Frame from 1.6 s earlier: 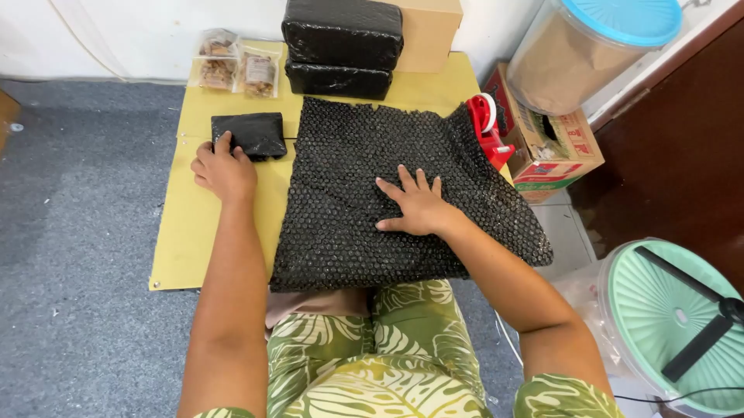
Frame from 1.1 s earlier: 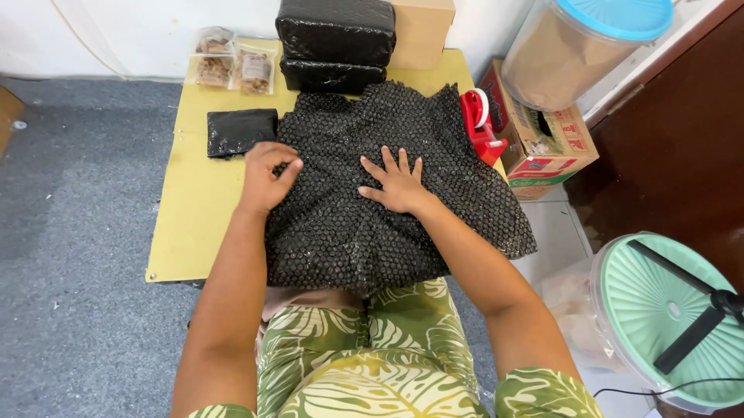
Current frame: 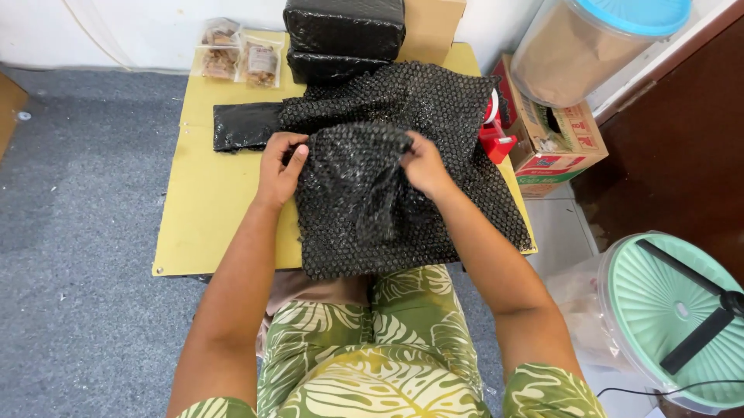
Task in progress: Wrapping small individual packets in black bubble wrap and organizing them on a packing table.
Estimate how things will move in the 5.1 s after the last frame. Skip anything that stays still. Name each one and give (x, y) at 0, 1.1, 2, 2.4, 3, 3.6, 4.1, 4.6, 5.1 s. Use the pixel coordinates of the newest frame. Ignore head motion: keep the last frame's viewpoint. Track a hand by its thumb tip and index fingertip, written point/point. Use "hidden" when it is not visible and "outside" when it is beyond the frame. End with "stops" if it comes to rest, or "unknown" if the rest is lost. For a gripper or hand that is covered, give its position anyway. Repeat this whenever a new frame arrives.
large black bubble wrap sheet: (395, 172) (378, 159) (406, 91) (373, 150) (383, 174) (369, 179) (367, 172) (371, 185) (370, 183)
left hand: (304, 144)/(306, 138) (329, 161)/(323, 158) (295, 141)/(306, 151) (290, 130)/(306, 129) (295, 187)/(275, 152) (354, 185)/(334, 157) (363, 190)/(340, 160) (359, 193)/(339, 160) (354, 188)/(340, 164)
right hand: (395, 159)/(388, 148) (378, 181)/(367, 172) (471, 112)/(467, 93) (392, 187)/(385, 187) (391, 262)/(382, 205) (417, 203)/(421, 181) (435, 185)/(435, 180) (363, 177)/(355, 179) (383, 166)/(377, 167)

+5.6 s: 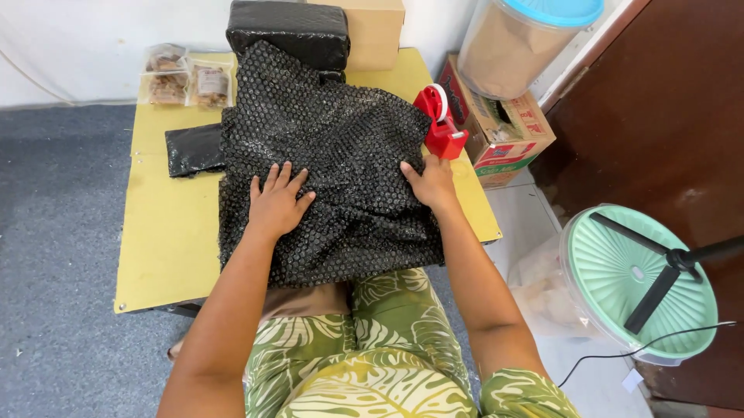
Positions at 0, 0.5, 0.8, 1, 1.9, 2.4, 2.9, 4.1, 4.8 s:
large black bubble wrap sheet: (329, 180) (306, 183) (288, 190) (309, 179) (333, 186) (339, 186) (343, 187) (346, 190) (346, 183)
left hand: (314, 191)/(305, 172) (310, 196)/(302, 176) (306, 201)/(298, 176) (314, 192)/(305, 174) (332, 209)/(305, 173) (340, 217)/(314, 174) (341, 216)/(316, 174) (277, 157)/(264, 139) (247, 137)/(237, 130)
right hand: (401, 165)/(423, 160) (335, 186)/(323, 161) (312, 205)/(291, 193) (353, 176)/(344, 158) (400, 264)/(378, 232) (401, 239)/(397, 201) (330, 182)/(333, 157) (327, 181)/(333, 156) (299, 141)/(300, 136)

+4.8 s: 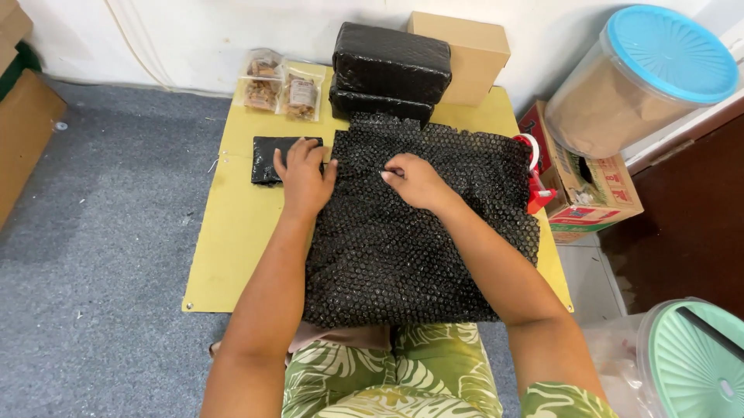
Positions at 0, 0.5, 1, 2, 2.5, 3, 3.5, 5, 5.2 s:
clear snack packet: (302, 95) (302, 95) (302, 95) (310, 111) (332, 143) (370, 164) (365, 159) (354, 159) (351, 159)
bunch of black plastic wrap scraps: hidden hidden hidden (496, 235) (504, 226) (512, 254) (564, 282) (488, 185) (486, 190)
left hand: (334, 162)/(327, 152) (319, 157)/(297, 139) (317, 159)/(295, 141) (317, 156)/(295, 137) (339, 161)/(324, 133) (360, 183)/(354, 162) (346, 181)/(346, 161) (335, 178)/(331, 161) (329, 175)/(328, 160)
right hand: (386, 176)/(386, 169) (321, 131)/(325, 122) (313, 109)/(322, 120) (330, 120)/(330, 124) (354, 155)/(356, 157) (377, 195)/(377, 195) (442, 240)/(424, 224) (514, 188)/(546, 174) (514, 186)/(546, 166)

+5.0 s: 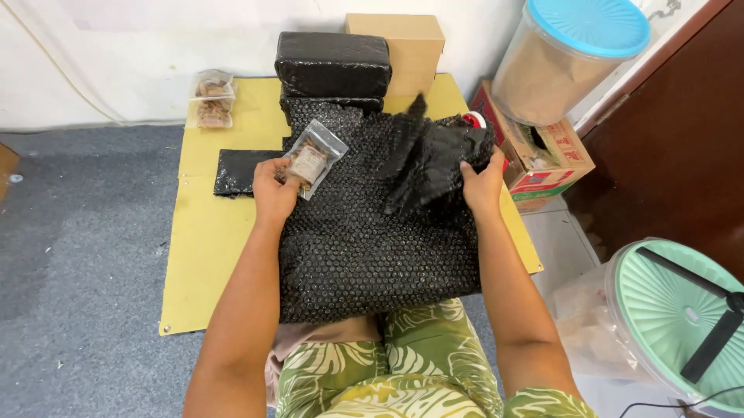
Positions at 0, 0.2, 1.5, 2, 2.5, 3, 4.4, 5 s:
clear snack packet: (312, 159) (309, 158) (308, 158) (309, 151) (292, 148) stops
bunch of black plastic wrap scraps: (442, 163) (437, 167) (448, 148) (444, 150) (422, 128) (406, 93) (456, 73) (419, 154)
small black bubble wrap piece: (405, 142) (410, 134) (378, 136) (370, 144) (364, 147) (359, 145) (410, 145) (410, 145)
left hand: (293, 179)/(287, 163) (287, 177)/(284, 162) (291, 173)/(282, 164) (310, 181)/(303, 160) (356, 202)/(351, 177) (349, 207)/(349, 199) (349, 205)/(348, 197) (356, 194)/(336, 145)
right hand: (465, 161)/(492, 143) (462, 158)/(486, 133) (381, 204)/(405, 160) (436, 182)/(424, 157) (447, 143)/(433, 117) (419, 106)/(416, 76) (463, 70)/(455, 72) (426, 161)/(421, 167)

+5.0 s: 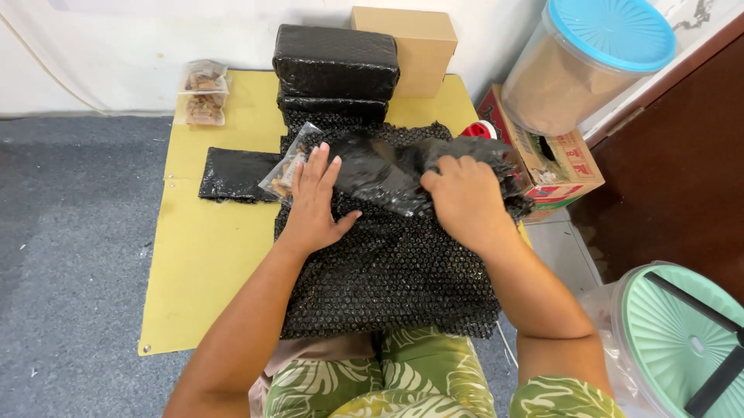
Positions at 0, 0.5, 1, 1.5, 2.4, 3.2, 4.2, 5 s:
clear snack packet: (289, 166) (289, 166) (289, 166) (289, 166) (289, 166) (289, 166) (289, 166) (314, 167)
bunch of black plastic wrap scraps: (430, 172) (362, 161) (338, 166) (346, 159) (456, 84) (435, 104) (447, 111) (447, 111)
small black bubble wrap piece: (429, 177) (429, 177) (429, 177) (429, 177) (429, 177) (429, 177) (390, 231) (393, 232)
left hand: (359, 210)/(340, 158) (354, 212)/(344, 174) (336, 181)/(323, 173) (322, 175)/(318, 173) (354, 222)/(352, 200) (348, 216)/(346, 205) (351, 225)/(346, 220) (323, 202)/(310, 179)
right hand: (438, 181)/(431, 185) (376, 201)/(356, 166) (337, 211)/(349, 165) (354, 198)/(377, 173) (442, 101)/(477, 101) (416, 133)/(446, 100) (444, 231)/(424, 241) (380, 265)/(382, 215)

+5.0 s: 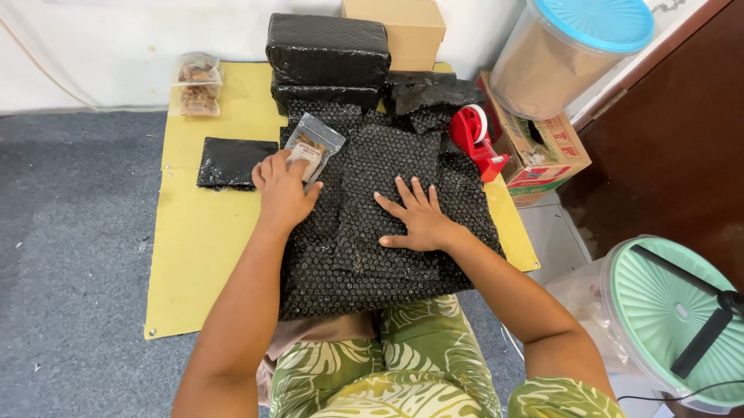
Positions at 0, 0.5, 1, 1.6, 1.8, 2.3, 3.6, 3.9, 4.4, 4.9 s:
clear snack packet: (309, 150) (315, 153) (318, 139) (367, 173) (365, 183) (372, 164) (405, 126) (401, 129) (370, 181) (372, 201)
small black bubble wrap piece: (388, 203) (394, 208) (394, 208) (394, 208) (394, 208) (394, 208) (374, 201) (369, 179) (350, 152) (351, 154)
left hand: (318, 187)/(305, 165) (313, 185)/(297, 159) (296, 167)/(291, 151) (335, 184)/(344, 174) (339, 186)/(349, 178) (342, 185)/(339, 165) (343, 199)/(337, 188) (348, 195)/(331, 172) (323, 185)/(313, 165) (318, 189)/(313, 166)
right hand: (376, 243)/(377, 196) (370, 193)/(370, 170) (352, 206)/(352, 174) (384, 171)/(399, 131) (375, 177)/(379, 155) (395, 156)/(393, 151) (428, 139)/(425, 142) (420, 142)/(418, 143) (389, 177)/(384, 150) (387, 194)/(380, 169)

